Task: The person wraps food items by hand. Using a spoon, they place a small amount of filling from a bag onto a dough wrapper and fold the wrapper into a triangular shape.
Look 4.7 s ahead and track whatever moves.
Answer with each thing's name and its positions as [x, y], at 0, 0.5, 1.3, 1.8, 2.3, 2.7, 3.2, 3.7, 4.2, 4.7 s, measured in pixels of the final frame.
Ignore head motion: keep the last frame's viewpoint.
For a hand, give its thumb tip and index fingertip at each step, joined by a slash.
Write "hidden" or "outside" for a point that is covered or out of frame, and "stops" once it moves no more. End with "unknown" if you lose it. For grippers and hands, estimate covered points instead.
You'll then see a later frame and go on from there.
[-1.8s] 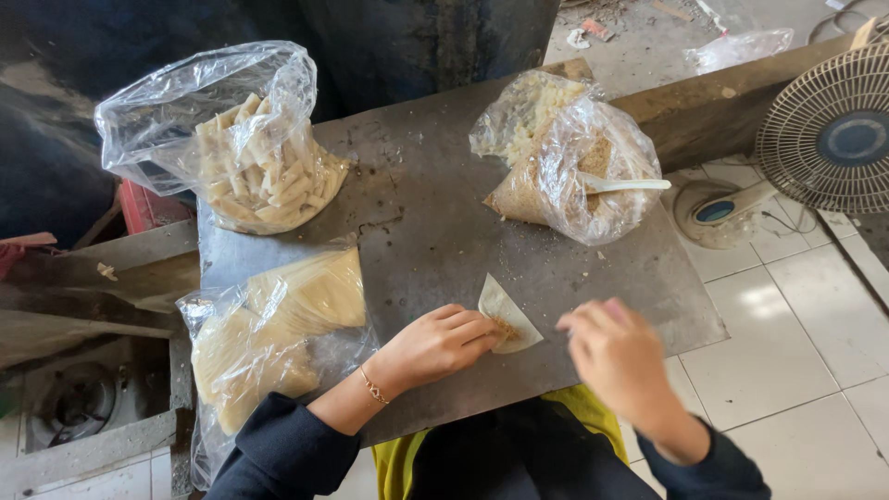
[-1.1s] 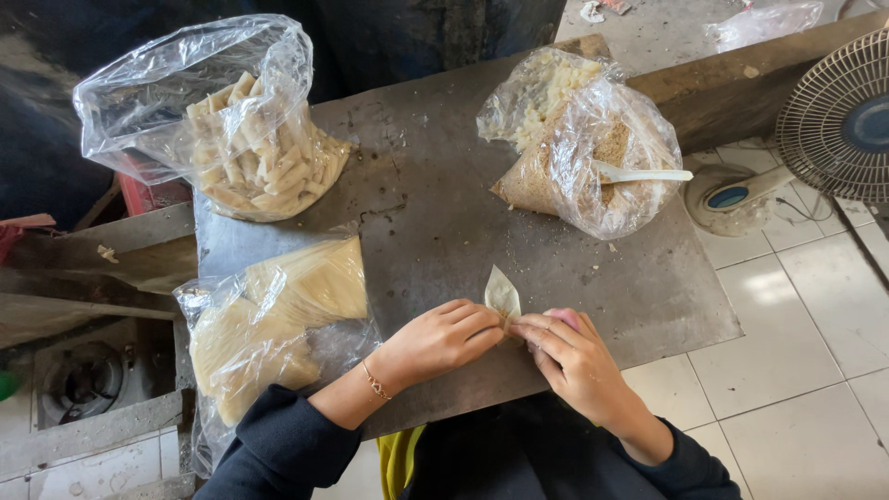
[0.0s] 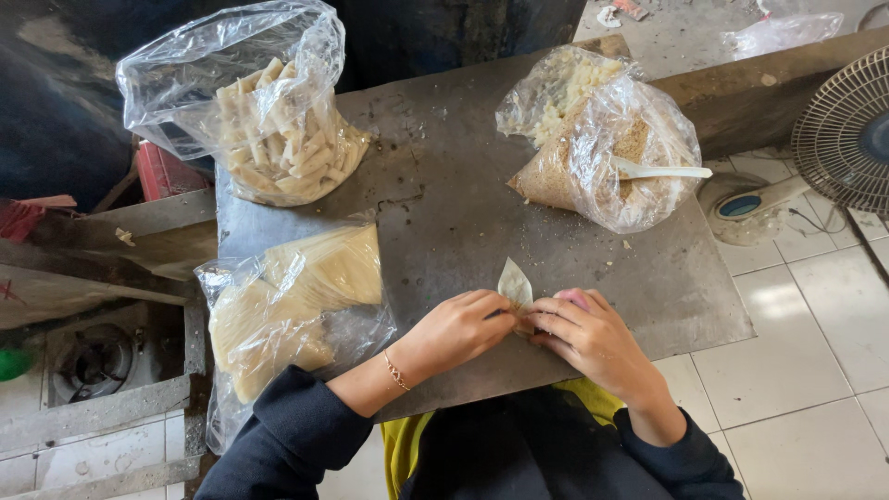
left hand: [501, 333]/[509, 323] [505, 339]/[512, 326] [517, 313]/[510, 306] [517, 305]/[515, 294] [496, 318]/[509, 304] [512, 332]/[508, 307] [511, 330]/[508, 305] [505, 322]/[509, 302] [498, 328]/[509, 311] [503, 326]/[509, 315]
right hand: [538, 342]/[527, 316] [541, 335]/[536, 319] [538, 308]/[539, 299] [531, 304]/[540, 295] [530, 301]/[541, 291] [546, 311]/[529, 294] [558, 314]/[523, 294] [565, 299]/[536, 284] [562, 306]/[525, 295] [530, 321]/[528, 300]

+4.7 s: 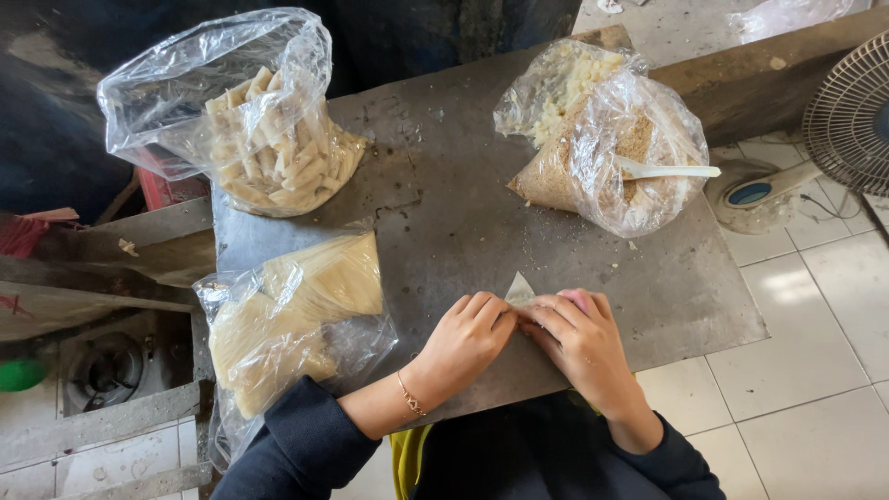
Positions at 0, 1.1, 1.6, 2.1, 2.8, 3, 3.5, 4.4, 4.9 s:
filled dough wrapper: [520, 297] [517, 297] [518, 293] [519, 291] [517, 289] [516, 287] [517, 286] [516, 283] [521, 275]
left hand: [500, 332]/[506, 321] [508, 327]/[508, 316] [507, 321]/[504, 311] [499, 323]/[507, 306] [502, 317]/[513, 294] [496, 318]/[510, 299] [495, 315]/[509, 294] [495, 306]/[507, 277] [503, 297]/[511, 265]
right hand: [527, 326]/[525, 306] [527, 311]/[525, 303] [536, 316]/[524, 302] [535, 315]/[526, 299] [531, 308]/[526, 297] [535, 309]/[521, 286] [539, 313]/[523, 289] [531, 296]/[523, 282] [555, 266]/[528, 242]

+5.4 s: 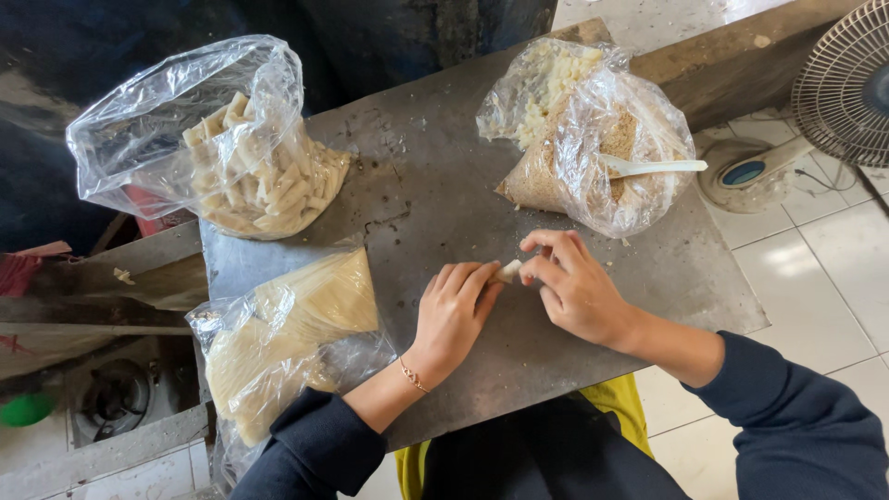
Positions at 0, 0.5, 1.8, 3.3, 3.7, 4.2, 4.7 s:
filled dough wrapper: [508, 271] [507, 277] [489, 266] hidden hidden hidden hidden
left hand: [498, 287]/[494, 263] [497, 295]/[491, 282] [476, 277]/[468, 278] [250, 465]/[246, 456] [232, 451]/[215, 447] [295, 382]/[281, 379] [313, 416]/[313, 406]
right hand: [546, 282]/[527, 276] [536, 284]/[509, 276] [541, 282]/[502, 267] [540, 277]/[516, 285] [545, 270]/[519, 273] [523, 289]/[497, 285] [524, 283]/[500, 281]

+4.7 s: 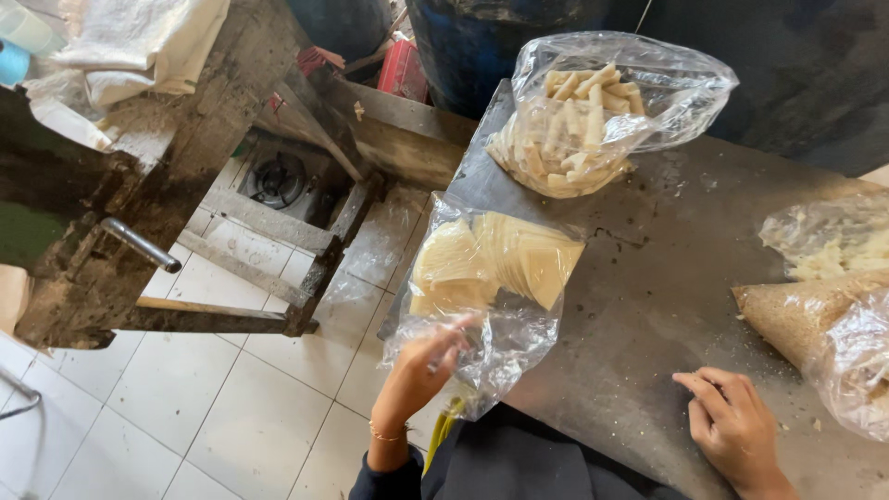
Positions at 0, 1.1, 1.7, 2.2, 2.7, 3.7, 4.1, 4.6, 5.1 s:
small stack of triangular wrappers: hidden hidden hidden hidden hidden outside [626, 331] [619, 367] [614, 378]
left hand: [455, 354]/[461, 347] [486, 333]/[484, 323] [451, 289]/[437, 253] [442, 293]/[446, 273] [430, 278]/[436, 261] [512, 490]/[516, 473] [589, 336]/[601, 329] [579, 382]/[600, 360] [608, 357]/[607, 353]
right hand: [700, 395]/[681, 377] [700, 405]/[682, 389] [700, 406]/[684, 391] [698, 408]/[686, 395] [695, 411]/[684, 396] [695, 417]/[680, 399] [699, 403]/[687, 387] [635, 407]/[637, 384] [646, 378]/[633, 365]

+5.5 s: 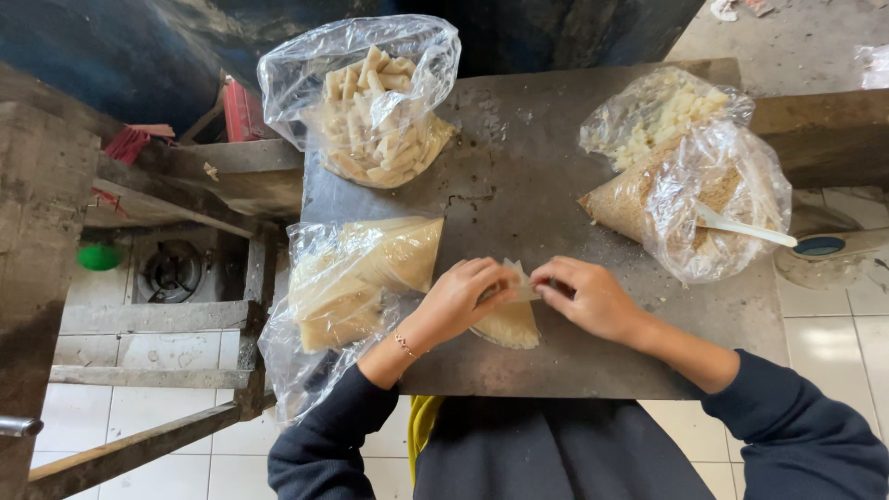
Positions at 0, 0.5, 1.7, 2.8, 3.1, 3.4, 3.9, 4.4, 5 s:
thin triangular wrapper: [514, 283] [542, 228] stops
thin triangular wrapper: hidden hidden [519, 287] [545, 258] [545, 254] [546, 275] [560, 297] [557, 242] [551, 247]
left hand: [510, 296]/[514, 277] [483, 341]/[490, 307] [498, 295]/[502, 284] [522, 292]/[523, 283] [522, 292]/[522, 283] [527, 292]/[519, 249] [526, 307]/[528, 302] [489, 340]/[498, 317] [498, 322]/[493, 313]
right hand: [539, 292]/[534, 281] [555, 262]/[552, 252] [534, 307]/[534, 300] [586, 275]/[567, 256] [539, 310]/[538, 276] [560, 281]/[557, 278] [589, 286]/[577, 287] [553, 276]/[552, 264] [547, 301]/[540, 286]

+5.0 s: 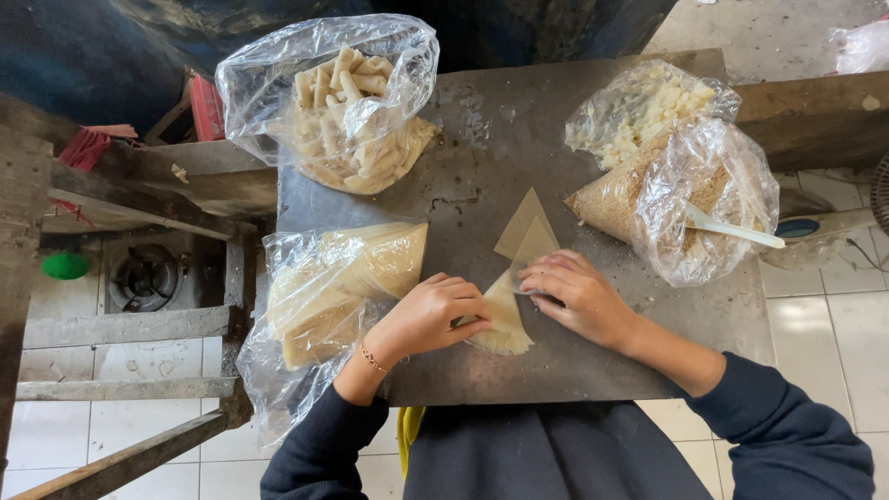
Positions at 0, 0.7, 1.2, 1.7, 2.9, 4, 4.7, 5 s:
small stack of triangular wrappers: [501, 321] [502, 321] [503, 319] [502, 305] [495, 312] [498, 315] [485, 329] [485, 329]
thin triangular wrapper: hidden [536, 273] [537, 291] [538, 272] stops
thin triangular wrapper: hidden hidden hidden [519, 327] [535, 311] [538, 296] stops
left hand: [486, 326]/[480, 317] [504, 343]/[497, 315] [496, 339]/[486, 331] [517, 354]/[506, 338] [475, 324]/[471, 317] [477, 342]/[481, 327] [462, 302]/[452, 295] [455, 285]/[445, 286]
right hand: [535, 302]/[527, 287] [565, 270]/[573, 261] [557, 321]/[547, 306] [536, 345]/[530, 330] [577, 334]/[560, 321] [569, 363]/[569, 350] [566, 351]/[561, 332] [557, 352]/[550, 327]

